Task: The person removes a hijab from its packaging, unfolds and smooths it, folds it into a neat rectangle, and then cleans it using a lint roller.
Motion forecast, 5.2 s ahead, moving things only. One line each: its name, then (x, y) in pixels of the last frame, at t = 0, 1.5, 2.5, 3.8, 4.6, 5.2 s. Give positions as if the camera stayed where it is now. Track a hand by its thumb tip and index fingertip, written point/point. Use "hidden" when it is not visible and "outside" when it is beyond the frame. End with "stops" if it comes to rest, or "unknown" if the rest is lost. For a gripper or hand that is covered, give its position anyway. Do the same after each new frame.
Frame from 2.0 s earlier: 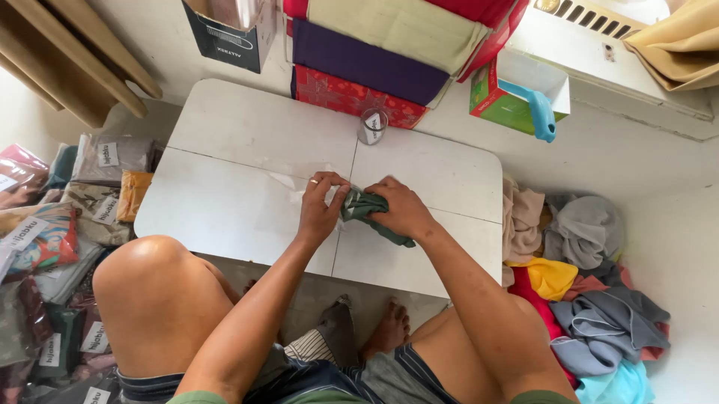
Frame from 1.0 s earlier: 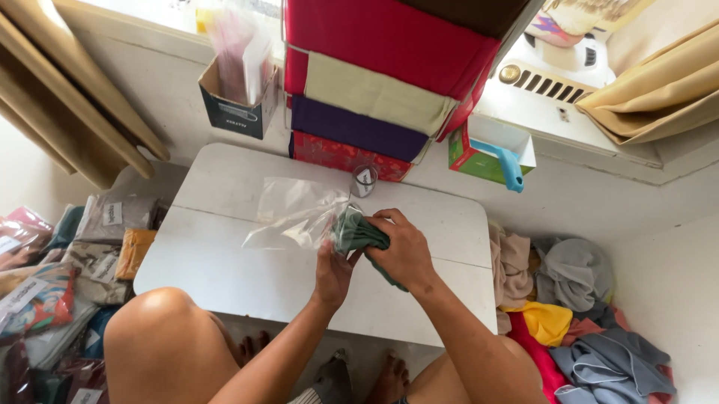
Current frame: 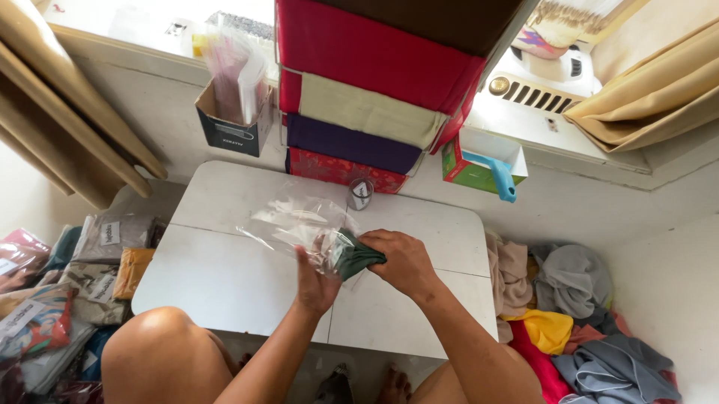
dark green folded hijab: (357, 256) (340, 254) (350, 264) (329, 244) (395, 235) (383, 237)
clear plastic bag: (301, 230) (300, 228) (325, 239) (317, 228) (379, 238) (376, 245)
left hand: (295, 247)/(320, 231) (270, 246)/(321, 224) (301, 221)/(343, 230) (281, 224)/(333, 220) (366, 246)/(365, 180) (355, 224)/(358, 218)
right hand: (369, 260)/(358, 241) (352, 261)/(355, 250) (359, 280)/(336, 242) (334, 286)/(330, 253) (416, 249)/(402, 231) (412, 241)/(403, 224)

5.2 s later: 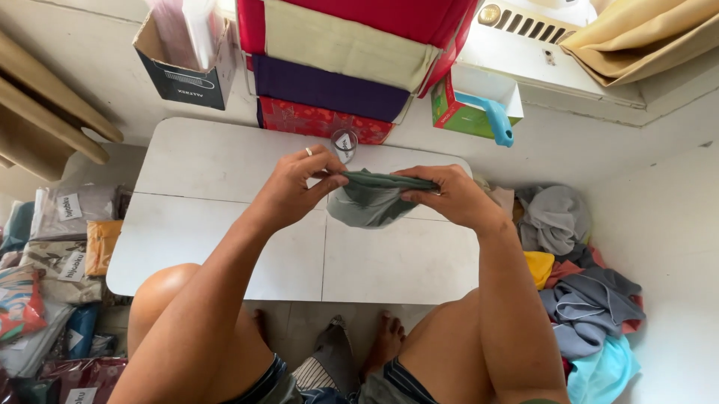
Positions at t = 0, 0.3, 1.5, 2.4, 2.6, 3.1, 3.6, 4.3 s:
dark green folded hijab: (374, 193) (381, 203) (358, 194) (323, 222) (332, 212) (306, 214) (314, 222) (311, 222)
clear plastic bag: (367, 202) (378, 210) (360, 185) (333, 197) (345, 179) (321, 201) (333, 219) (326, 220)
left hand: (343, 180)/(346, 174) (358, 216)/(363, 184) (344, 160)/(348, 156) (280, 126)/(303, 109) (326, 208)/(303, 155) (298, 206)/(297, 194) (351, 235)/(340, 197) (346, 246)/(340, 208)
right hand: (405, 195)/(394, 177) (407, 189)/(409, 180) (404, 176)/(402, 167) (344, 219)/(337, 203) (357, 198)/(350, 187) (356, 206)/(352, 192) (388, 230)/(407, 241) (343, 151)/(338, 142)

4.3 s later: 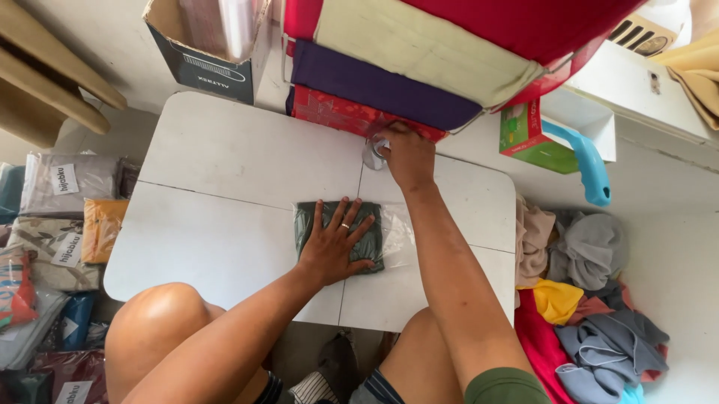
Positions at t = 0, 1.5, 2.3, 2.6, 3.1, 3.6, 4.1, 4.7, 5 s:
dark green folded hijab: (338, 236) (338, 236) (336, 242) (340, 237) (343, 243) (352, 238) stops
clear plastic bag: (354, 236) (354, 236) (355, 242) (351, 237) (349, 241) (355, 238) (356, 238) (356, 241) (370, 236)
white hijabku label card: hidden (419, 193) (400, 236) (395, 233) (387, 233) (377, 230) (368, 234) (362, 236) (361, 234)
left hand: (373, 266)/(371, 218) (410, 195)/(409, 189) (338, 200)/(331, 183) (332, 206)/(333, 192) (329, 218)/(326, 211) (348, 219)/(340, 205) (356, 217)/(346, 204) (359, 231)/(347, 207) (358, 233)/(342, 206)
right hand: (383, 151)/(378, 140) (411, 197)/(413, 185) (427, 209)/(405, 223) (390, 240)/(391, 230) (383, 239)/(386, 230) (383, 233)/(381, 222) (376, 234)/(377, 225) (374, 238)/(371, 224) (432, 235)/(428, 221)

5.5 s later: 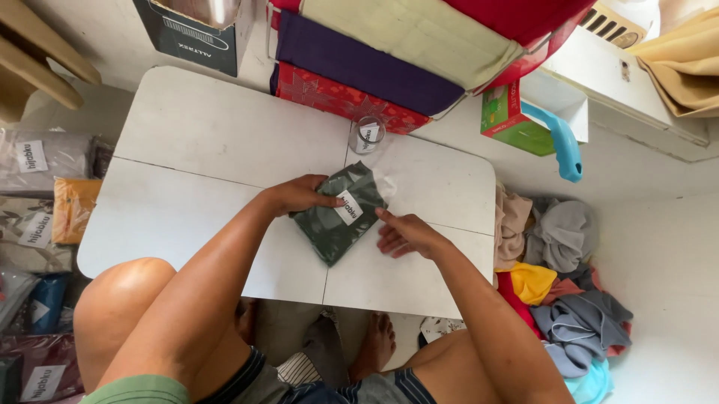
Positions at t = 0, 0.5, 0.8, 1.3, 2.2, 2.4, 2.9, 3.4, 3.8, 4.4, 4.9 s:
dark green folded hijab: (339, 213) (365, 213) (370, 217) (368, 219) (372, 226) (375, 229) (368, 215) (352, 226) stops
clear plastic bag: (351, 202) (376, 195) (379, 200) (376, 204) (376, 211) (378, 218) (368, 214) (352, 226) stops
white hijabku label card: (348, 208) (360, 217) (366, 222) (361, 223) (360, 234) (363, 235) (362, 221) (351, 217) stops
left hand: (345, 205)/(339, 195) (365, 200)/(360, 197) (361, 194)/(366, 196) (351, 191)/(363, 185) (341, 197)/(329, 153) (344, 196)/(358, 195) (352, 217)/(342, 203) (341, 206)/(313, 188) (349, 222)/(357, 189) stops
right hand: (377, 208)/(380, 234) (398, 202)/(393, 192) (405, 200)/(399, 187) (417, 201)/(410, 190) (418, 212)/(427, 183) (414, 212)/(410, 200) (388, 227)/(389, 207) (371, 216)/(386, 236) (359, 220)/(366, 187) stops

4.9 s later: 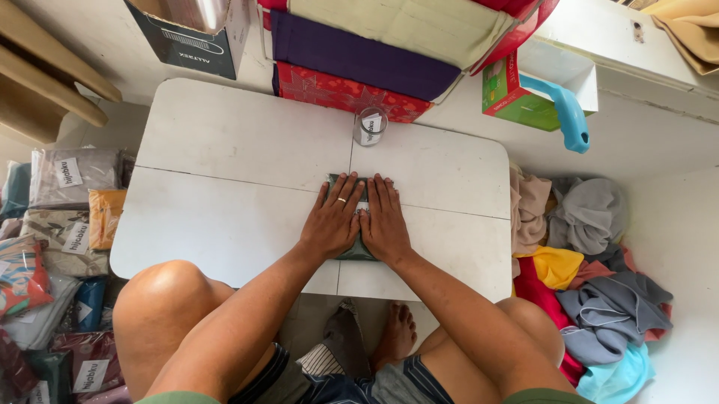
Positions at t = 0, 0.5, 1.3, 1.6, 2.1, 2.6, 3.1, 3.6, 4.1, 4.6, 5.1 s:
dark green folded hijab: (356, 218) (356, 218) (356, 218) (356, 218) (363, 212) (378, 212) (134, 245) outside hidden hidden hidden
clear plastic bag: (356, 218) (356, 218) (356, 218) (356, 218) (363, 212) (378, 212) (134, 245) outside hidden hidden hidden
white hijabku label card: (362, 208) (362, 208) (362, 208) (362, 208) (360, 205) (378, 209) (110, 225) outside hidden hidden hidden
slate gray hijab: (613, 313) (613, 313) (613, 313) (613, 313) (613, 313) (613, 313) (613, 313) (613, 313) (613, 313) (613, 313) (692, 274)
left hand: (356, 216)/(362, 182) (355, 216)/(361, 182) (355, 217)/(362, 185) (355, 216)/(361, 183) (354, 201)/(328, 162) (368, 192)/(348, 184) (85, 205)/outside outside (77, 258)/(77, 243) (369, 205)/(364, 176) (369, 230)/(365, 200)
right hand: (363, 211)/(368, 180) (362, 211)/(367, 180) (361, 211)/(367, 182) (361, 211)/(366, 182) (372, 198)/(404, 167) (405, 183)/(423, 159) (361, 198)/(350, 139) (434, 187)/(432, 167) (464, 220)/(461, 202) (567, 273)/(586, 272) outside

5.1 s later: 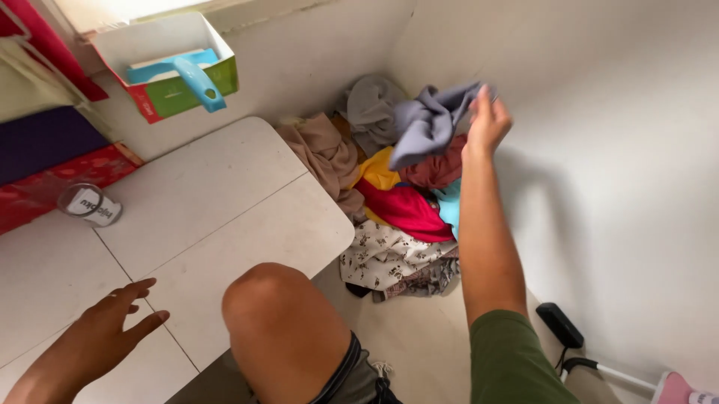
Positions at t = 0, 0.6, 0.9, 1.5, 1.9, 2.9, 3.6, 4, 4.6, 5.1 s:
slate gray hijab: (433, 121) (124, 336) (110, 341) outside (60, 369) outside (26, 341) (77, 363) outside outside
left hand: (164, 318)/(149, 292) (72, 326)/(70, 305) (17, 329)/(30, 328) outside (50, 324)/(59, 311) outside outside (72, 383)/(35, 309) outside outside
right hand: (487, 90)/(476, 101) (5, 324)/(50, 305) (82, 338)/(34, 284) (199, 298)/(189, 255) (96, 320)/(59, 295) (61, 272)/(61, 278) (149, 153)/(166, 168) (109, 336)/(115, 327) (149, 248)/(161, 251) (223, 115)/(205, 106)

